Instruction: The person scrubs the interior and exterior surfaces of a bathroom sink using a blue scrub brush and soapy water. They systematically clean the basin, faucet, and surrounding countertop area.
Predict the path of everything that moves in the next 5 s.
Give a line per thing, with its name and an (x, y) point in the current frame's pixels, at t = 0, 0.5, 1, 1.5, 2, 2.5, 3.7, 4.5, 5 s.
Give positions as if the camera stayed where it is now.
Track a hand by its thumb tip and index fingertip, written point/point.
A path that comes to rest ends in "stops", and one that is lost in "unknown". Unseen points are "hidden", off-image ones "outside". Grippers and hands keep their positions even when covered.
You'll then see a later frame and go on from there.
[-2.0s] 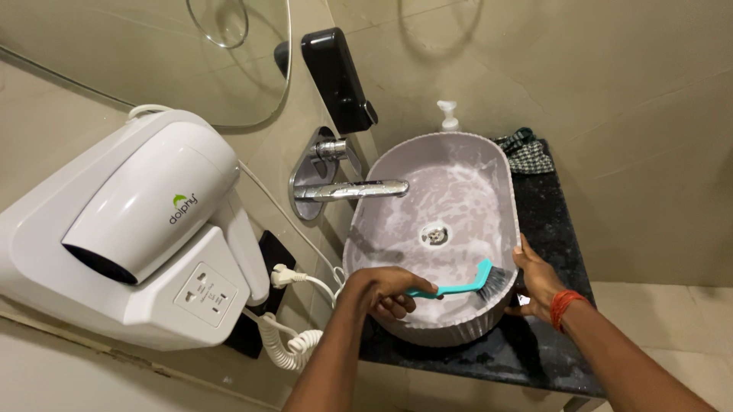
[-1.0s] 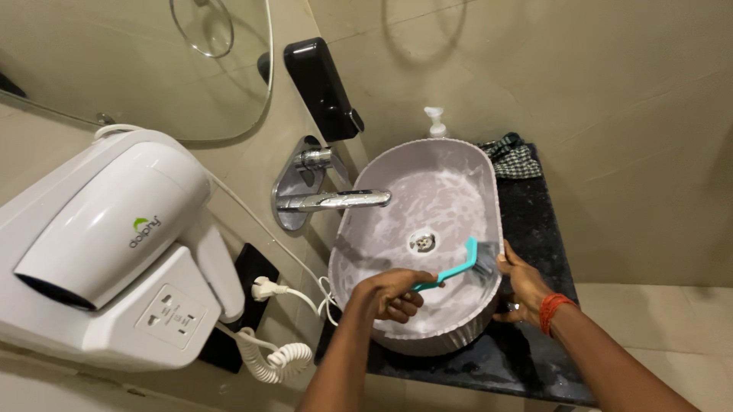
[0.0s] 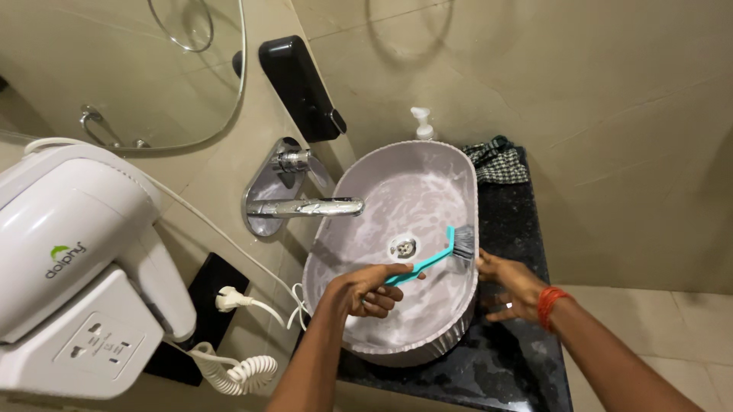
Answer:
turquoise scrub brush: (442, 254) (442, 245) (443, 223) (442, 226) (480, 217) (508, 263) (497, 273) (503, 285) (504, 306)
left hand: (408, 268)/(421, 278) (413, 260)/(425, 270) (423, 244)/(430, 252) (438, 250)/(438, 251) (475, 260)/(463, 242) (454, 280)/(450, 282) (440, 276)/(432, 280) (441, 280)/(433, 284) (446, 284)/(434, 290)
right hand: (478, 257)/(480, 250) (474, 234)/(475, 234) (470, 236)/(473, 232) (452, 229)/(456, 244) (475, 237)/(465, 252) (542, 296)/(533, 284) (536, 312)/(523, 295) (537, 319)/(525, 302) (536, 336)/(522, 319)

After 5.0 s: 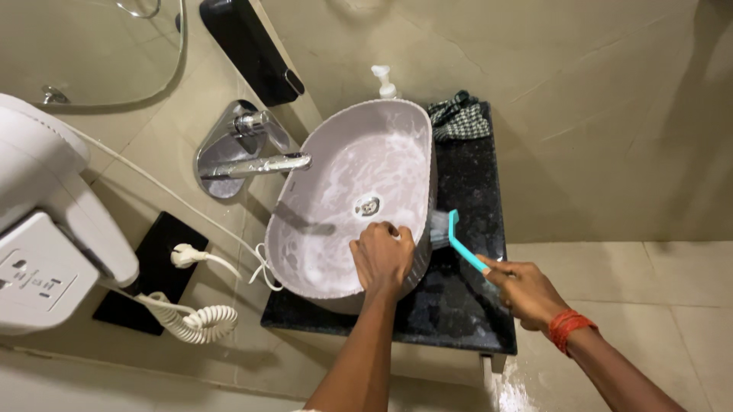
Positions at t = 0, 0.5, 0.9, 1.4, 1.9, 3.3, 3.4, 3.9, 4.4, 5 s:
turquoise scrub brush: (459, 247) (458, 232) (455, 232) (454, 252) (457, 239) (453, 208) (453, 204) (455, 195) (451, 183) (448, 174)
left hand: (401, 228)/(393, 236) (399, 227)/(395, 239) (398, 228)/(394, 246) (398, 228)/(394, 247) (400, 225)/(394, 237) (416, 170)/(418, 191) (416, 167)/(423, 191) (408, 160)/(415, 191) (406, 153)/(412, 179) (406, 146)/(419, 173)
right hand: (487, 272)/(478, 259) (489, 261)/(481, 247) (488, 266)/(481, 256) (478, 284)/(472, 268) (478, 263)/(470, 254) (478, 233)/(472, 218) (477, 231)/(471, 216) (475, 216)/(468, 205) (477, 207)/(468, 196) (479, 202)/(472, 195)

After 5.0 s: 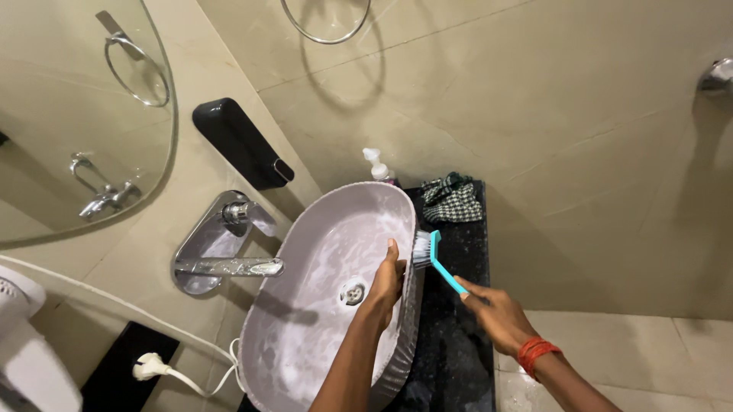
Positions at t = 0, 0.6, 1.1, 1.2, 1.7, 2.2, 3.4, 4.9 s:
turquoise scrub brush: (440, 268) (439, 260) (441, 262) (439, 251) (441, 265) (438, 287) (439, 302) (436, 292)
left hand: (391, 243)/(410, 264) (390, 237)/(403, 258) (392, 229)/(407, 249) (392, 229)/(408, 250) (396, 239)/(407, 252) (389, 244)/(404, 257) (381, 270)/(399, 282) (380, 277)/(399, 283)
right hand: (473, 304)/(467, 291) (467, 290)/(459, 275) (463, 280)/(457, 270) (467, 274)/(458, 261) (461, 287)/(456, 274) (462, 315)/(455, 301) (460, 331)/(455, 312) (455, 323)/(451, 303)

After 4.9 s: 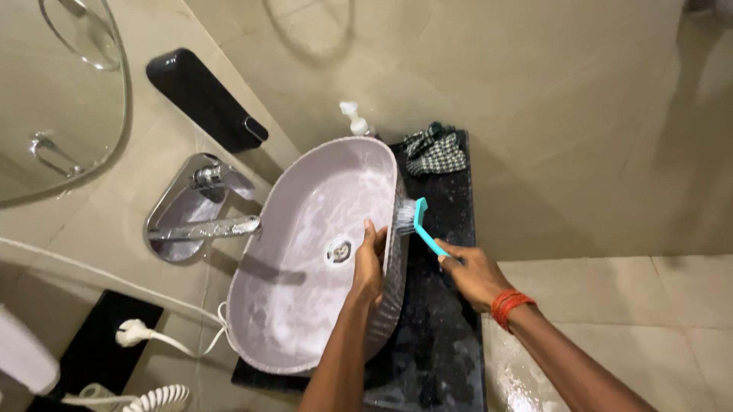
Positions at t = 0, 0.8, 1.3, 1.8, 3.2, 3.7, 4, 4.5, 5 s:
turquoise scrub brush: (423, 232) (429, 271) (429, 278) (430, 296) (426, 247) (426, 235) (426, 242) (421, 243) (427, 263)
left hand: (367, 223)/(387, 229) (390, 245)/(389, 234) (388, 242)/(387, 231) stops
right hand: (443, 259)/(438, 242) (450, 298)/(442, 278) (452, 306)/(445, 285) (449, 318)/(439, 291) (445, 273)/(439, 255) (443, 260)/(439, 242) (442, 265)/(437, 246) (447, 279)/(441, 257) (448, 293)/(442, 272)

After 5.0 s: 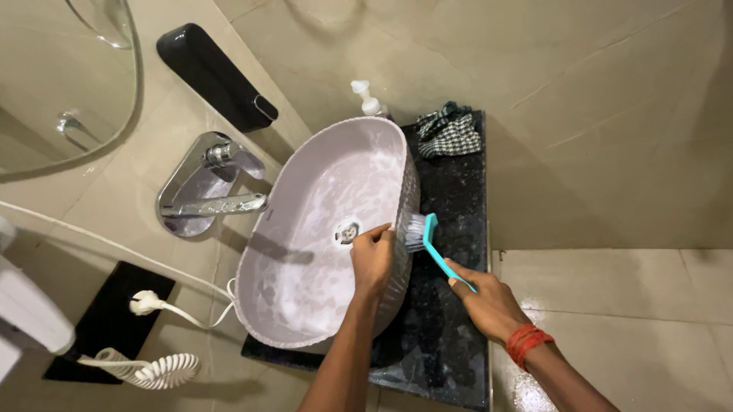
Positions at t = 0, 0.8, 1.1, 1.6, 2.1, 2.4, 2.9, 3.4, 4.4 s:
turquoise scrub brush: (433, 251) (424, 251) (421, 255) (417, 266) (418, 243) (397, 249) (399, 241) (411, 230) (411, 204)
left hand: (390, 230)/(388, 225) (385, 241)/(389, 230) (387, 245)/(391, 237) (393, 259)/(392, 253) (392, 260)/(393, 253) (391, 260)/(391, 253) (394, 258)/(393, 254) (394, 246)/(394, 244) (397, 225)/(395, 240)
right hand: (453, 282)/(449, 260) (444, 288)/(439, 261) (445, 299)/(439, 269) (438, 318)/(433, 280) (438, 280)/(436, 253) (428, 294)/(421, 261) (420, 281)/(420, 249) (438, 267)/(435, 241) (435, 236)/(431, 214)

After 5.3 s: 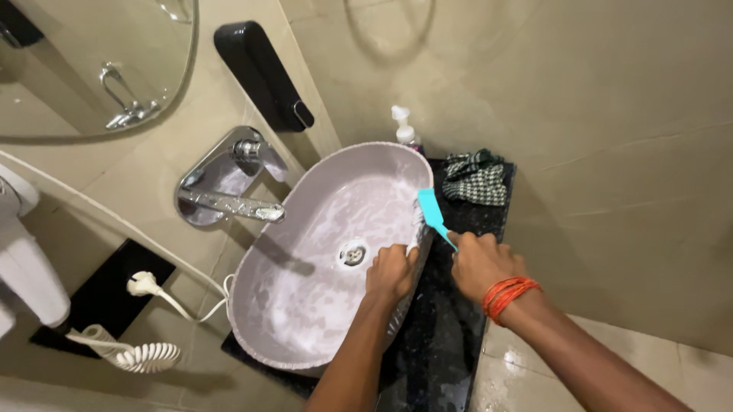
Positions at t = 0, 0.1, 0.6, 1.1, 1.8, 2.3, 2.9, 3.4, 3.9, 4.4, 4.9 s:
turquoise scrub brush: (438, 225) (437, 229) (441, 219) (443, 205) (437, 201) (437, 203) (442, 191) (440, 178) (433, 173) (427, 162) (442, 188)
left hand: (415, 249)/(405, 253) (417, 248)/(405, 253) (419, 247)/(407, 254) (419, 244)/(406, 245) (423, 232)/(415, 237) (426, 221)/(417, 232) (426, 216)/(415, 227) (426, 213)/(414, 225) (425, 208)/(414, 220) (424, 206)/(413, 220) (415, 204)/(409, 217)
right hand: (458, 255)/(452, 234) (457, 263)/(451, 238) (461, 250)/(452, 228) (458, 230)/(454, 210) (454, 227)/(447, 209) (455, 228)/(450, 212) (465, 212)/(453, 201) (466, 191)/(451, 185) (463, 182)/(447, 178) (457, 175)/(439, 169) (457, 207)/(451, 192)

